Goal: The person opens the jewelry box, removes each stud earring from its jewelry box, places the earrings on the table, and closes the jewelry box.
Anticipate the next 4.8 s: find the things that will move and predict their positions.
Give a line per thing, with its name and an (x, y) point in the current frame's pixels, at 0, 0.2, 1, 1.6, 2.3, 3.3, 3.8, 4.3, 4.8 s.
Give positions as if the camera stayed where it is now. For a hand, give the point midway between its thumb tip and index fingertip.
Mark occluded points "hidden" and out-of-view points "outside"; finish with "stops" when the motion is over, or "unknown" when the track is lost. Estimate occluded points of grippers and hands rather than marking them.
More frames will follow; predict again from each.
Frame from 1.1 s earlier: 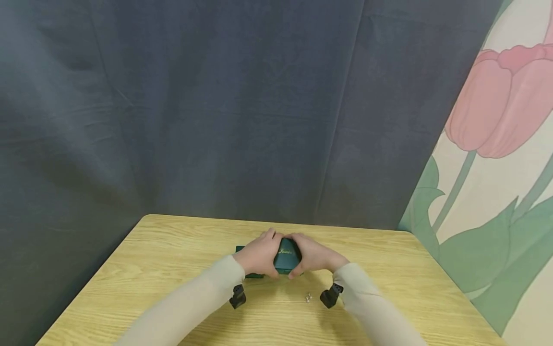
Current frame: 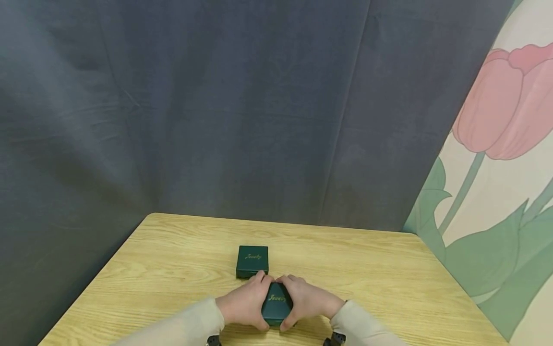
green jewelry box lid with gold lettering: (277, 301) (277, 301) (277, 302) (279, 303) (279, 304) (283, 292) (319, 249) (340, 270) (339, 270)
left hand: (281, 307) (280, 307) (271, 308) stops
right hand: (282, 304) (282, 305) (282, 304) (275, 303) (270, 313) (276, 294) (314, 249) (335, 267) (333, 268)

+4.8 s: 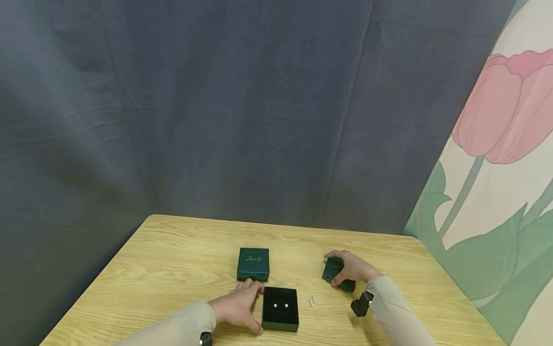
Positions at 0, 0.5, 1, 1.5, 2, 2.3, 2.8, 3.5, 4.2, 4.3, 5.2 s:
small stud earring: (286, 306) (286, 306) (286, 306) (286, 306) (286, 306) (286, 305) (286, 305) (296, 282) (304, 293) stops
right hand: (334, 270) (313, 251) (292, 293) (289, 301) (290, 306) (290, 307) (290, 306) (302, 284) (310, 292) stops

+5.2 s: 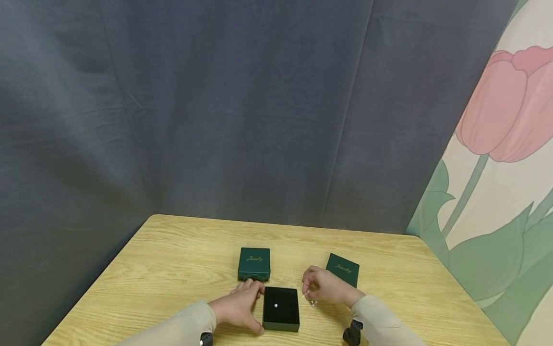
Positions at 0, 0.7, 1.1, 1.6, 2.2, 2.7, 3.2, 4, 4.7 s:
small stud earring: (276, 306) (276, 306) (276, 306) (276, 306) (276, 306) (276, 305) (284, 286) (304, 291) (302, 292)
right hand: (311, 295) (304, 282) (285, 283) (278, 306) (281, 307) (281, 306) (289, 288) (310, 285) (309, 292)

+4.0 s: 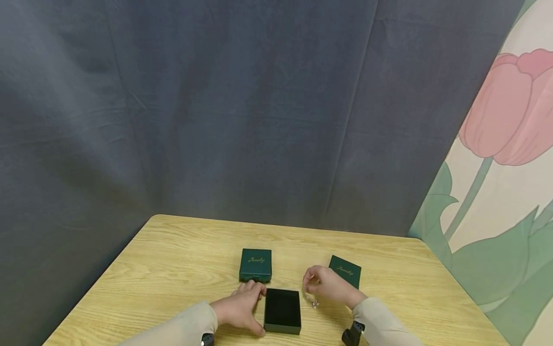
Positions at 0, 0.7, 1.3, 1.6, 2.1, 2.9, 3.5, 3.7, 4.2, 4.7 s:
green jewelry box lid with gold lettering: (344, 273) (344, 273) (344, 273) (344, 273) (344, 273) (344, 273) (342, 275) (340, 276) (320, 265) (289, 289)
right hand: (311, 287) (310, 294) (309, 296) (310, 297) (309, 296) (330, 254) (340, 272) (338, 272) (316, 260) (284, 285)

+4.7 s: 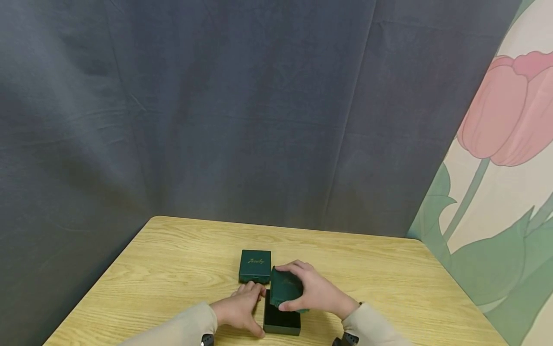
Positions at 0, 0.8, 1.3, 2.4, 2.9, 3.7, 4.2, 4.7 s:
green jewelry box lid with gold lettering: (289, 289) (283, 305) stops
right hand: (283, 285) (274, 304) (273, 307) (273, 308) (273, 309) (272, 310) (279, 304) (284, 309)

